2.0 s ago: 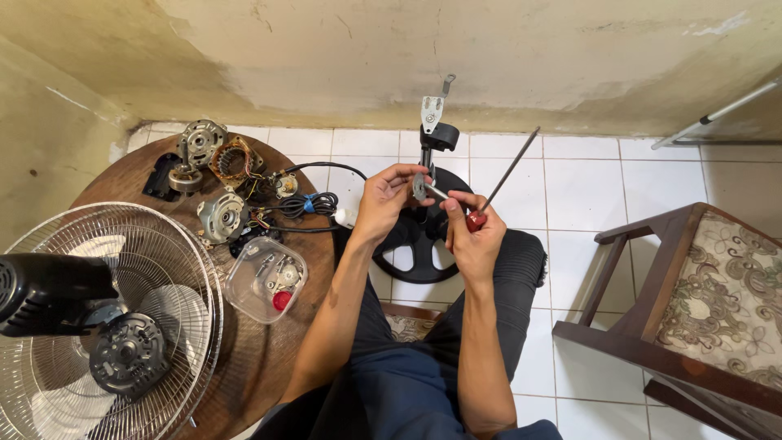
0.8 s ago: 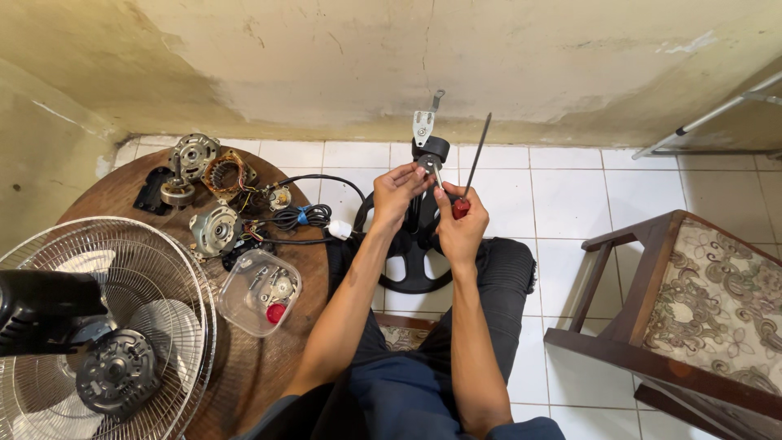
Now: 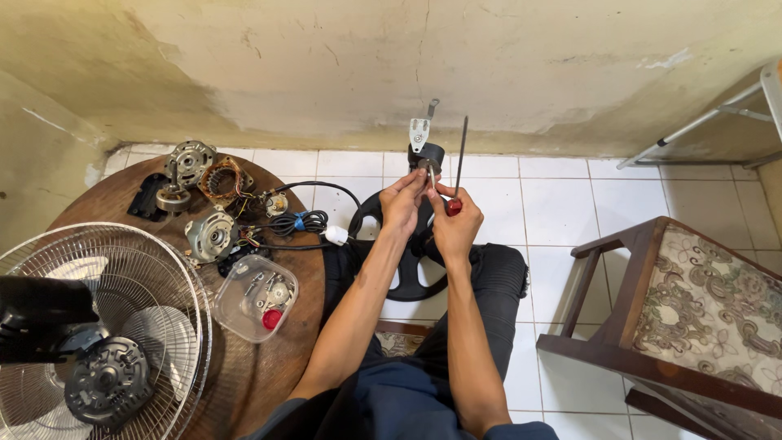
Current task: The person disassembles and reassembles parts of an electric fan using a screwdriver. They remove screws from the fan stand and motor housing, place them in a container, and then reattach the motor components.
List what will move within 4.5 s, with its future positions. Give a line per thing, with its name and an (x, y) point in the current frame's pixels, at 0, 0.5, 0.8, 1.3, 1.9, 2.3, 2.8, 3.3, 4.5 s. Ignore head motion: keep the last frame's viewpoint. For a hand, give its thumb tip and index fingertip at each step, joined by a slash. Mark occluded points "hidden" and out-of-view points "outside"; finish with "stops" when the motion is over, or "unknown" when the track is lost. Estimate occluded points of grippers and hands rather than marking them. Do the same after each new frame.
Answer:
red-handled screwdriver: (456, 193) (451, 187) (455, 184) (456, 172) (454, 165) (451, 181) (436, 184) (439, 191) (264, 236)
black fan stand with round base and metal bracket: (414, 220) (414, 220) (411, 213) (409, 215) (409, 216) (408, 217) (407, 218) (407, 217) (399, 191)
grey round joint cap: (426, 169) hidden hidden hidden hidden hidden hidden hidden (378, 155)
left hand: (422, 174)/(426, 169) (420, 168)/(415, 175) (427, 163)/(410, 132) (426, 164)/(422, 149) (426, 165)/(421, 148) (418, 170)/(416, 145) (402, 176)/(406, 162) (401, 177)/(404, 164) (241, 270)/(240, 266)
right hand: (432, 191)/(437, 188) (429, 184)/(437, 183) (432, 181)/(439, 180) (427, 168)/(441, 167) (430, 167)/(441, 142) (418, 175)/(441, 163) (410, 171)/(435, 171) (418, 190)/(435, 173) (252, 258)/(277, 251)

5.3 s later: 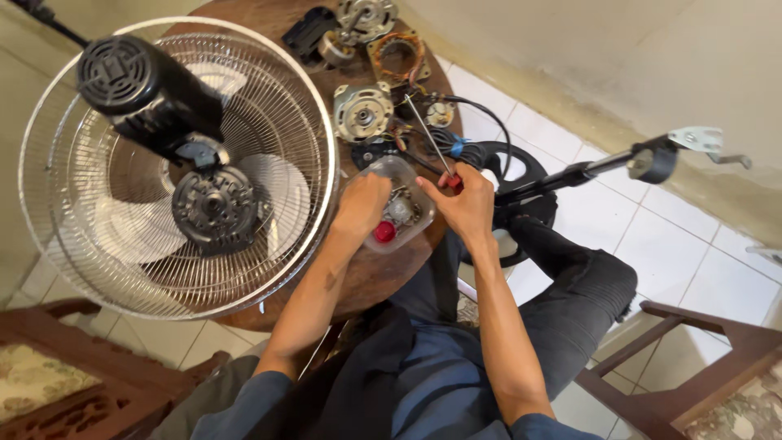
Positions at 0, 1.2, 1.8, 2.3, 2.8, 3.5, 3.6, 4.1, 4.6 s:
red-handled screwdriver: (446, 167) (707, 254) (692, 225) (687, 214) (701, 207) (700, 205) (695, 206) (686, 207) (690, 211)
black fan stand with round base and metal bracket: (569, 177) (569, 177) (567, 218) (562, 220) (569, 213) (575, 218) (575, 220) stops
small metal nut: hidden (675, 224) (661, 198) (651, 195) (658, 186) stops
left hand: (374, 195)/(376, 197) (672, 224)/(645, 167) (652, 206)/(649, 172) (648, 202)/(654, 166) (644, 192)/(652, 155) (654, 192)/(661, 156) (650, 193)/(658, 158) stops
right hand: (420, 181)/(448, 188) (673, 233)/(678, 223) (657, 207)/(666, 198) (650, 200)/(654, 193) (659, 192)/(664, 189) (658, 193)/(667, 189) (663, 191)/(659, 190) (666, 192)/(654, 188) (654, 197)/(667, 188)

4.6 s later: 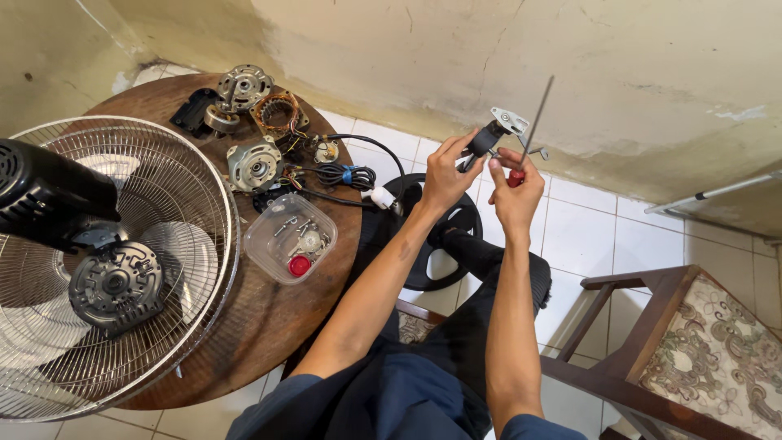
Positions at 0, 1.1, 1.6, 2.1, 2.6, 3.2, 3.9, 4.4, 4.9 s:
red-handled screwdriver: (520, 165) (514, 169) (516, 167) (520, 169) (515, 174) (471, 169) (291, 164) (291, 172) (294, 174)
black fan stand with round base and metal bracket: (450, 205) (449, 209) (450, 207) (454, 210) (455, 208) (425, 186) stops
left hand: (483, 158)/(476, 128) (484, 160)/(477, 132) (488, 159)/(479, 130) (487, 161)/(480, 133) (489, 160)/(480, 131) (448, 154)/(440, 122) (272, 183)/(261, 167) (262, 190)/(260, 173) (268, 192)/(262, 177)
right hand: (492, 161)/(500, 152) (489, 162)/(498, 152) (496, 160)/(502, 150) (500, 164)/(501, 152) (499, 172)/(505, 154) (454, 157)/(459, 155) (282, 175)/(285, 171) (284, 182)/(289, 177) (285, 183)/(290, 177)

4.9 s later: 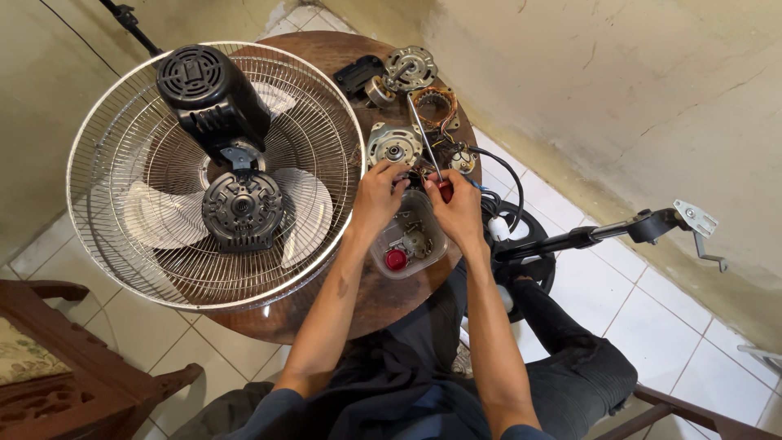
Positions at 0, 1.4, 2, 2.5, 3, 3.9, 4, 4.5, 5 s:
red-handled screwdriver: (440, 177) (625, 270) (623, 265) (614, 276) (628, 275) (620, 280) (617, 276) hidden hidden
black fan stand with round base and metal bracket: (571, 240) (580, 290) (575, 287) (572, 292) (573, 297) (573, 298) (573, 298) (577, 296) (579, 299)
left hand: (408, 181)/(409, 166) (621, 254)/(633, 223) (620, 255)/(638, 224) (618, 255)/(635, 226) (615, 264)/(633, 234) stops
right hand: (428, 182)/(434, 178) (616, 270)/(648, 251) (610, 260)/(639, 248) (605, 267)/(635, 253) (616, 270)/(637, 260) (607, 275)/(636, 264) (605, 275)/(632, 262) (628, 264)/(635, 262) (629, 273)/(641, 271)

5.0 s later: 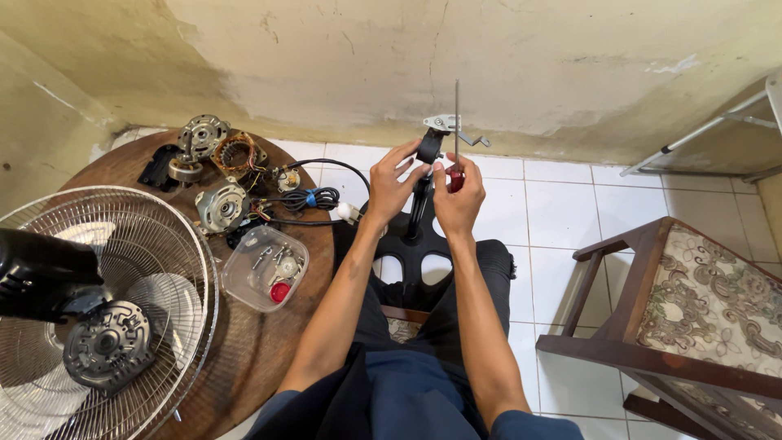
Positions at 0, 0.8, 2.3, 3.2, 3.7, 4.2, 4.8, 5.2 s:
red-handled screwdriver: hidden (370, 157) (357, 179) (357, 173) (353, 170) (358, 154) (363, 145) (356, 133)
left hand: (428, 167)/(421, 137) (373, 161)/(375, 144) (359, 179)/(369, 170) (370, 174)/(371, 166) (376, 169)/(374, 164) (375, 156)/(374, 151) (390, 147)/(390, 148) (391, 143)/(388, 141)
right hand: (439, 165)/(447, 158) (410, 148)/(440, 136) (430, 166)/(440, 136) (445, 157)/(441, 141) (450, 154)/(447, 149) (446, 152)/(446, 149) stops

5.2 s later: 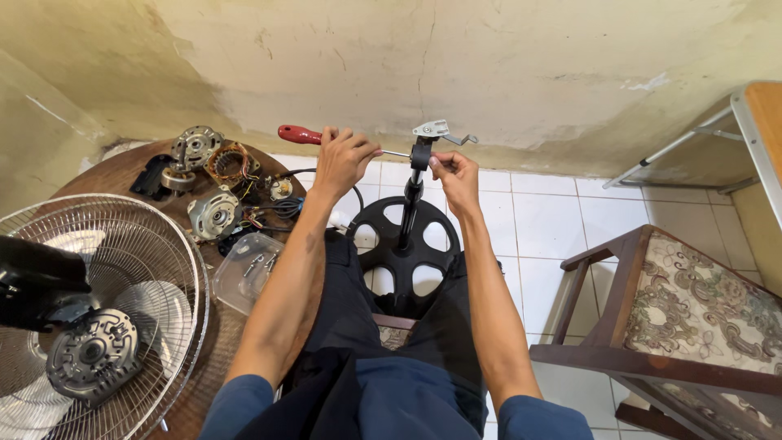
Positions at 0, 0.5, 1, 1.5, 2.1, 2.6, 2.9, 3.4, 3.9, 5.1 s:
red-handled screwdriver: (346, 143) (354, 156) (350, 166) (347, 159) (350, 174) (351, 171) (349, 163) (348, 177) (351, 175) (366, 244)
left hand: (380, 152)/(377, 150) (383, 157)/(382, 161) (394, 155)/(394, 168) (403, 161)/(397, 159) (397, 169)/(399, 169) (404, 171)/(403, 168) (406, 161)/(404, 162) (403, 178)/(410, 174) (402, 170)/(408, 177) (411, 163)/(414, 142)
right hand: (430, 161)/(430, 157) (433, 162)/(432, 158) (431, 162)/(431, 166) (435, 166)/(434, 169) (440, 163)/(436, 157) (442, 161)/(439, 157) (442, 161)/(439, 157) (441, 172)/(440, 164) (441, 169)/(438, 167) (399, 222)/(397, 192)

